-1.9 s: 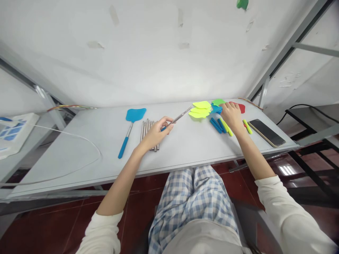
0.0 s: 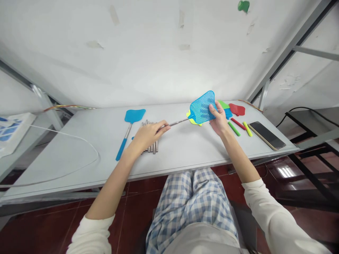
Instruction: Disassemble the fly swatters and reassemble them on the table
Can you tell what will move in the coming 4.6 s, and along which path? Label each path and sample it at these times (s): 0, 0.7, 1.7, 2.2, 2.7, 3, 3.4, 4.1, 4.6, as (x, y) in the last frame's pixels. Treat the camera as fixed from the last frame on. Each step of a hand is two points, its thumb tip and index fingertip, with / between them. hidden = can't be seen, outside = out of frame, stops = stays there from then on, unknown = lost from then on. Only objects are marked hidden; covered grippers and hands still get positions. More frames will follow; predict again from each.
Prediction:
metal rod with blue grip: (163, 128) (163, 127) (137, 131) (126, 134) (126, 137) stops
blue swatter head: (203, 108) (203, 110) (173, 105) (143, 113) (140, 113) stops
blue handle grip: (214, 128) (214, 128) (214, 128) (214, 128) (212, 125) (188, 122) (186, 122) (188, 115) (167, 121)
blue swatter head: (228, 114) (228, 114) (228, 114) (228, 114) (228, 114) (228, 114) (218, 109) (217, 101) (193, 123)
left hand: (170, 127)/(167, 131) (171, 127)/(170, 131) (146, 128)/(148, 127) (129, 132)/(130, 125) unknown
right hand: (210, 105)/(207, 102) (209, 108)/(209, 104) (215, 103)/(207, 104) (210, 123)/(214, 121) (213, 126)/(213, 124) (188, 118)/(190, 114) (214, 111)/(214, 109) (225, 99)/(223, 98) (204, 122)/(202, 117)

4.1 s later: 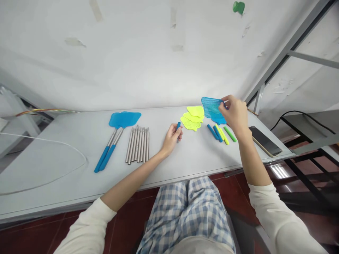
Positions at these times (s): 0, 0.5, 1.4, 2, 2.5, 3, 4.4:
blue handle grip: (178, 128) (157, 132) (157, 123) (157, 125) (157, 125) (165, 130) hidden
blue swatter head: (212, 107) (188, 129) (185, 130) (185, 130) (185, 130) (185, 130) (195, 114)
metal rod: (148, 143) (152, 146) (159, 150) (177, 122) (177, 122) (177, 129) (171, 125)
left hand: (183, 127)/(181, 128) (160, 124)/(160, 122) (163, 123)/(166, 119) (164, 126)/(168, 121) (163, 126)/(167, 119) (169, 132)/(172, 125) (164, 128)/(165, 125)
right hand: (221, 104)/(218, 103) (199, 126)/(198, 121) (163, 143)/(161, 144) (185, 121)/(183, 121) (183, 122)/(183, 122) (178, 129)/(176, 128) (197, 109)/(198, 109)

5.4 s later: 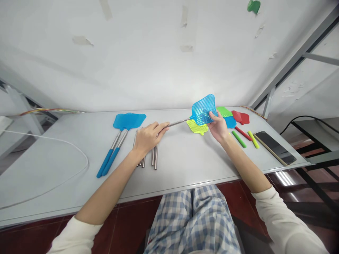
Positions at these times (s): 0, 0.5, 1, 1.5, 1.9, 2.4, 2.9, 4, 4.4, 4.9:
blue handle grip: hidden hidden hidden hidden (117, 137) (101, 171) (112, 165) stops
blue swatter head: (204, 110) (204, 119) (205, 126) (205, 127) (141, 97) (136, 120) stops
metal rod: (177, 123) (176, 128) (178, 131) (177, 132) (128, 121) (126, 137) (124, 139) stops
blue handle grip: (221, 137) (221, 137) (221, 137) (221, 137) (221, 137) (221, 137) (220, 134) (199, 123) (197, 126) (195, 128)
metal rod: hidden hidden hidden hidden (153, 147) (153, 147) (153, 147) (172, 124) (169, 123) (172, 124)
left hand: (167, 128)/(167, 124) (167, 131)/(167, 126) (168, 134)/(169, 130) (169, 134)/(169, 131) (128, 131)/(128, 127) (124, 145)/(124, 140) (140, 143)/(137, 140) (168, 120)/(165, 121) (164, 119)/(161, 121) (178, 123)/(172, 124)
right hand: (209, 112)/(212, 112) (205, 124)/(204, 116) (200, 129)/(198, 121) (199, 129)/(198, 123) (212, 109)/(203, 112) (211, 119)/(207, 121) (219, 135)/(219, 133) (200, 124)/(194, 121) (200, 127)/(192, 125) (197, 130)/(191, 127)

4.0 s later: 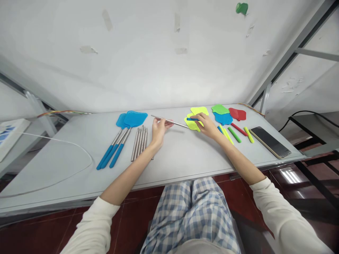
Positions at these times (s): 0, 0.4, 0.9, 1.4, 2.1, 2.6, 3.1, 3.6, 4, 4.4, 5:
blue handle grip: (194, 119) (192, 122) (190, 124) (172, 138) (160, 136) (158, 137) (158, 137) (160, 136) hidden hidden hidden
metal rod: (169, 121) (167, 121) (169, 121) (168, 109) (178, 129) (175, 127) (175, 128) (175, 127) (168, 128) (127, 137) (121, 133)
blue swatter head: (224, 119) (224, 119) (224, 119) (219, 117) (221, 117) (205, 107) (199, 107) (200, 110) (189, 107) (136, 120) (122, 119)
left hand: (165, 117)/(163, 119) (162, 117)/(159, 119) (174, 120)/(169, 121) (174, 118)/(174, 118) (173, 134)/(175, 133) (169, 135)/(176, 126) (171, 135)/(177, 127) (174, 132)/(179, 129) (163, 133)/(168, 131) (125, 144)/(127, 134) (125, 140)/(123, 132)
right hand: (196, 121)/(190, 119) (195, 123)/(189, 122) (192, 127)/(187, 123) (214, 114)/(219, 112) (228, 111)/(226, 114) (199, 121)/(203, 122) (192, 122)/(197, 119) (187, 122)/(191, 121) (183, 126)/(184, 125) (202, 134)/(200, 135) (220, 136)/(218, 134)

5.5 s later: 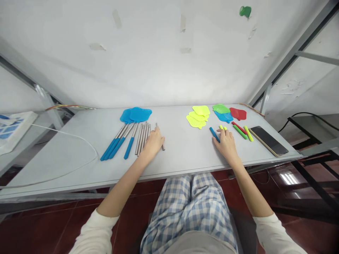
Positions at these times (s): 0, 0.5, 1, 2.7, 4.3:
blue handle grip: (215, 135) (198, 131) (197, 125) (157, 135) hidden
metal rod: (160, 138) (168, 120) (166, 120) (172, 125) (178, 125)
blue swatter head: (224, 116) (224, 116) (224, 116) hidden (206, 107)
left hand: (164, 137)/(161, 131) (175, 121)/(171, 119) (172, 121)/(167, 120) (167, 131)/(169, 127) (172, 129)/(176, 123)
right hand: (215, 137)/(216, 132) (202, 135)/(197, 130) (203, 126)/(196, 123) unknown

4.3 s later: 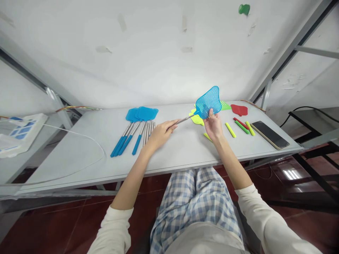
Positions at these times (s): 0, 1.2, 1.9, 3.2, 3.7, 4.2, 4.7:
metal rod: (183, 120) (111, 123) (114, 131) stops
blue swatter head: (208, 103) (115, 109) (119, 116) stops
yellow handle grip: (207, 136) hidden (211, 135) (208, 123) (199, 122) (175, 116) hidden
metal rod: (155, 126) (155, 126) (155, 127) (182, 120) (179, 117) (185, 99) (186, 114)
left hand: (176, 126)/(180, 120) (114, 131)/(108, 127) (163, 136)/(160, 133) (186, 117)/(182, 118) (191, 119)/(187, 120) (180, 113)/(181, 108) (178, 119)/(178, 116)
right hand: (210, 106)/(209, 106) (194, 134)/(190, 133) (211, 136)/(211, 133) (209, 123)/(206, 121) (199, 123)/(197, 122) (196, 104)/(200, 107) (206, 106)/(207, 109)

